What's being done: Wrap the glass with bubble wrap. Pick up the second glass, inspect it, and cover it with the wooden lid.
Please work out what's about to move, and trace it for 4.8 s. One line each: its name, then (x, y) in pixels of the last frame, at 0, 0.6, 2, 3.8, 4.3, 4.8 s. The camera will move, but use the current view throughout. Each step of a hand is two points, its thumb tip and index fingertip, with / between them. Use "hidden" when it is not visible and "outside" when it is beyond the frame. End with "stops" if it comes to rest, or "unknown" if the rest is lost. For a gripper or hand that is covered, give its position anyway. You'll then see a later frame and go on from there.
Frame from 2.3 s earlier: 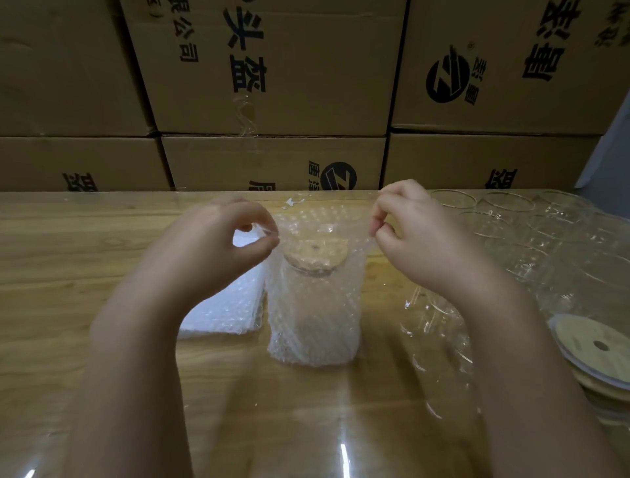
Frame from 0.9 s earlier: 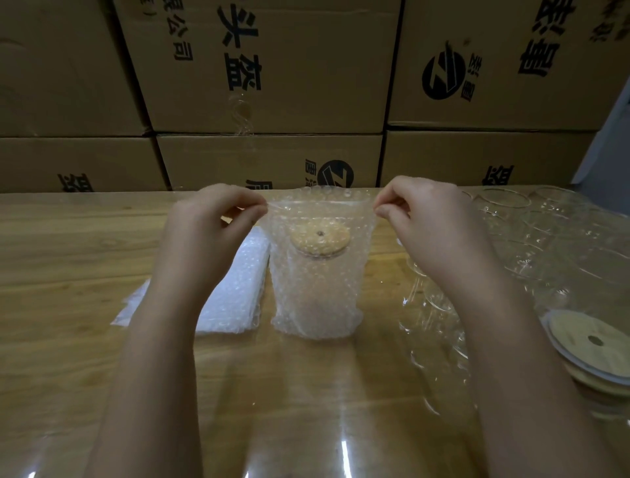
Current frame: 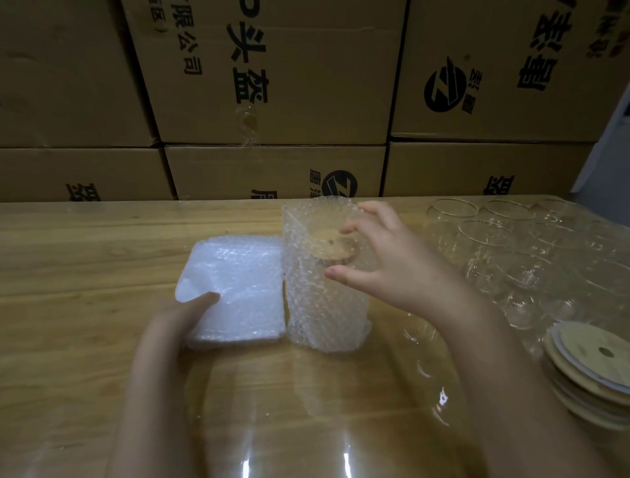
lidded glass in a bubble wrap bag: (325, 278) (334, 282) (249, 210) (238, 217) stops
stack of bubble wrap bags: (234, 291) (211, 335) (209, 357) stops
clear drinking glass: hidden (498, 323) (498, 323) (482, 319) (322, 249) (332, 276)
left hand: (218, 296)/(186, 309) (189, 334)/(157, 337) (270, 226)/(225, 191) (509, 335)/(470, 294) (329, 240)/(266, 222) (338, 284)/(313, 263)
right hand: (319, 269)/(334, 228) (392, 247)/(409, 215) (360, 297)/(360, 288) unknown

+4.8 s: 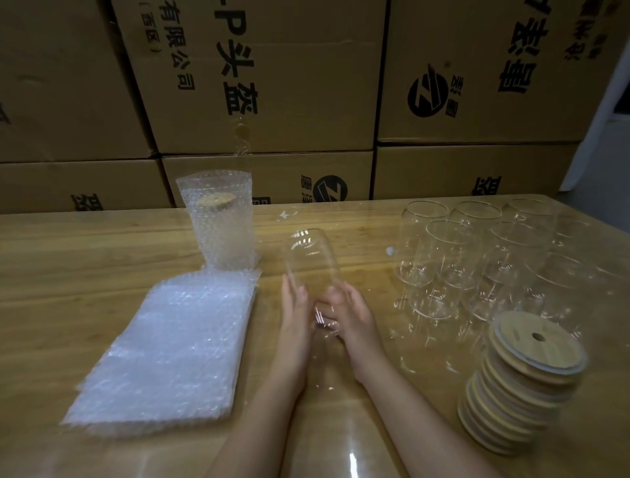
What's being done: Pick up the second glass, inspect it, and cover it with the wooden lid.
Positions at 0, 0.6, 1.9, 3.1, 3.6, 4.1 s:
clear drinking glass: (314, 276) (325, 261) (324, 255) (319, 273) (313, 286) (313, 285)
left hand: (310, 281)/(293, 264) (305, 280)/(308, 278) (292, 280)/(312, 283) (288, 280)/(277, 265) (284, 278)/(260, 260) (269, 275)/(271, 266)
right hand: (324, 289)/(327, 279) (317, 301)/(347, 265) (312, 303)/(341, 263) (358, 274)/(369, 256) (350, 279)/(350, 267) (371, 277)/(348, 263)

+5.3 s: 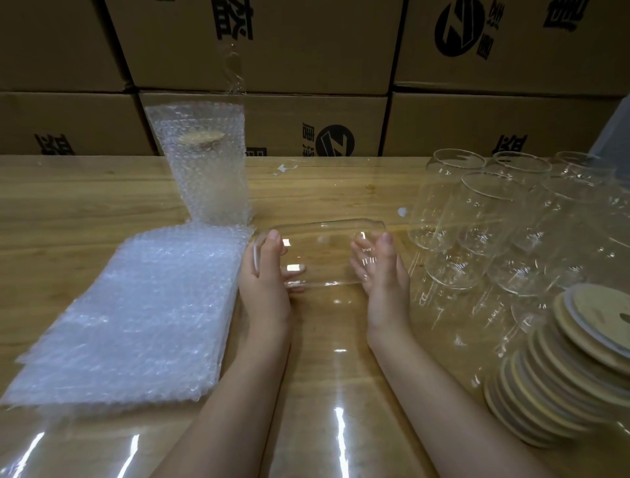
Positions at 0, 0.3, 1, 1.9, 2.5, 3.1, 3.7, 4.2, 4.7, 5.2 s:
clear drinking glass: (319, 253) (313, 244) (322, 254) (358, 232) (345, 235) (355, 230) (359, 233) (341, 239) (339, 251) (330, 245)
left hand: (277, 233)/(284, 229) (281, 234)/(253, 224) (281, 232)/(274, 221) (303, 242)/(298, 225) (288, 231)/(313, 240) (295, 238)/(317, 239) (358, 270)/(335, 218) (354, 261)/(345, 213) (333, 253)/(314, 218) (307, 241)/(322, 222)
right hand: (380, 229)/(363, 230) (370, 243)/(357, 235) (377, 234)/(377, 220) (334, 253)/(361, 229) (325, 258)/(349, 232) (328, 256)/(368, 221) (373, 232)/(387, 218) (366, 242)/(378, 206) (341, 252)/(331, 227) (353, 238)/(349, 211)

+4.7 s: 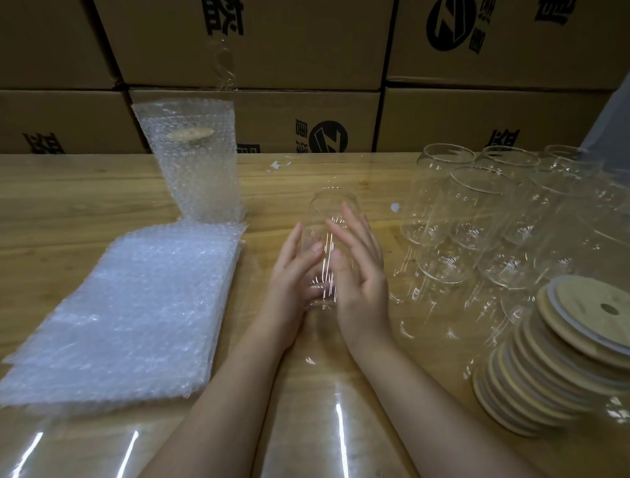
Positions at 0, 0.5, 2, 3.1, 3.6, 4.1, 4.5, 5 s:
clear drinking glass: (329, 246) (320, 241) (320, 246) (328, 243) (346, 259) (327, 243) (328, 253) (323, 245)
left hand: (323, 248)/(305, 214) (297, 237)/(313, 219) (290, 230)/(333, 232) (332, 251)/(302, 205) (296, 229)/(340, 242) (266, 226)/(272, 213) (269, 233)/(286, 226) (261, 230)/(278, 227)
right hand: (331, 248)/(321, 223) (343, 233)/(340, 207) (329, 241)/(331, 199) (344, 240)/(361, 212) (387, 222)/(383, 232) (358, 237)/(379, 213) (387, 235)/(380, 208) (376, 238)/(375, 208)

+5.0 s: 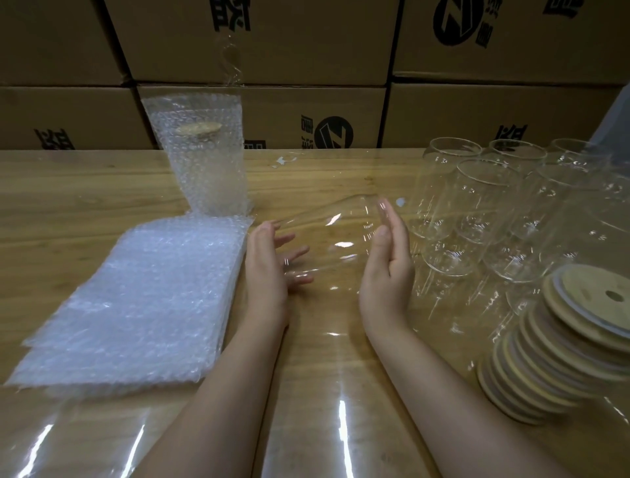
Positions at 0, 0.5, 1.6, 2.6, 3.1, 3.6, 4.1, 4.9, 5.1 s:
clear drinking glass: (330, 237) (346, 218) (341, 219) (334, 221) stops
round wooden lid with a hole: (601, 297) (601, 297) (601, 297) (586, 306) (339, 155) (336, 168) (335, 171) stops
stack of round wooden lids: (557, 346) (557, 346) (557, 346) (557, 346) (557, 346) (557, 346) (557, 346) (568, 358) (541, 326)
left hand: (269, 222)/(285, 219) (280, 220)/(296, 211) (346, 264)/(310, 220) (351, 269)/(308, 222) stops
right hand: (382, 229)/(381, 200) (315, 250)/(360, 211) (321, 252)/(365, 211) (626, 321)/(606, 276) (350, 146)/(361, 116) (349, 167)/(337, 149) (342, 176)/(355, 147) (501, 416)/(561, 421) (485, 384)/(542, 394)

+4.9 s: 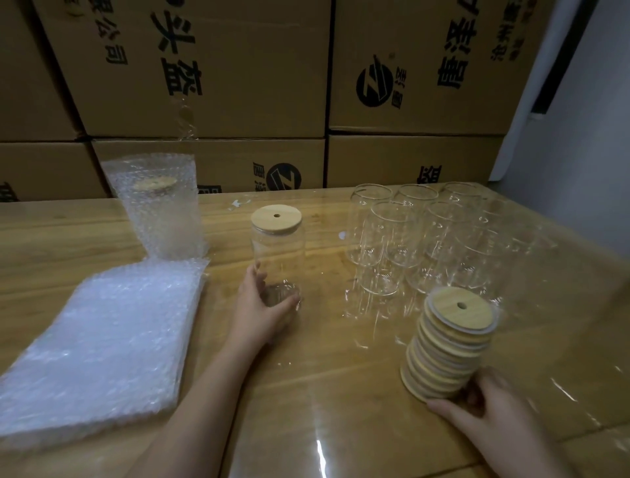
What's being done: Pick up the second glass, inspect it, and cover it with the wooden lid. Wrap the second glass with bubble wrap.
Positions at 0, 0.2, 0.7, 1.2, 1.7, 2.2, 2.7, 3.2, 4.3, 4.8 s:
clear drinking glass: (278, 261) (278, 261) (279, 258) (280, 259) (281, 262) (280, 262) (258, 255) stops
stack of round wooden lids: (448, 347) (430, 326) (396, 295) stops
single bubble wrap bag: hidden hidden hidden (107, 342) (98, 342) (127, 285) (166, 227) (222, 235) (211, 217) (232, 236)
left hand: (299, 297)/(260, 259) (298, 297)/(261, 260) (301, 297)/(255, 257) (292, 299)/(259, 262) (194, 294)/(174, 287) (149, 244)/(152, 233) (150, 198)/(165, 190) (170, 180)/(165, 164) (172, 194)/(172, 211) (234, 192)/(231, 206)
right hand: (421, 406)/(461, 401) (408, 381)/(446, 382) (377, 380)/(402, 371) (264, 290)/(303, 258) (264, 292)/(301, 254) (264, 289)/(304, 250) (241, 257)/(284, 201) (267, 178)/(271, 204) (293, 185)/(295, 170) (250, 215)/(229, 204)

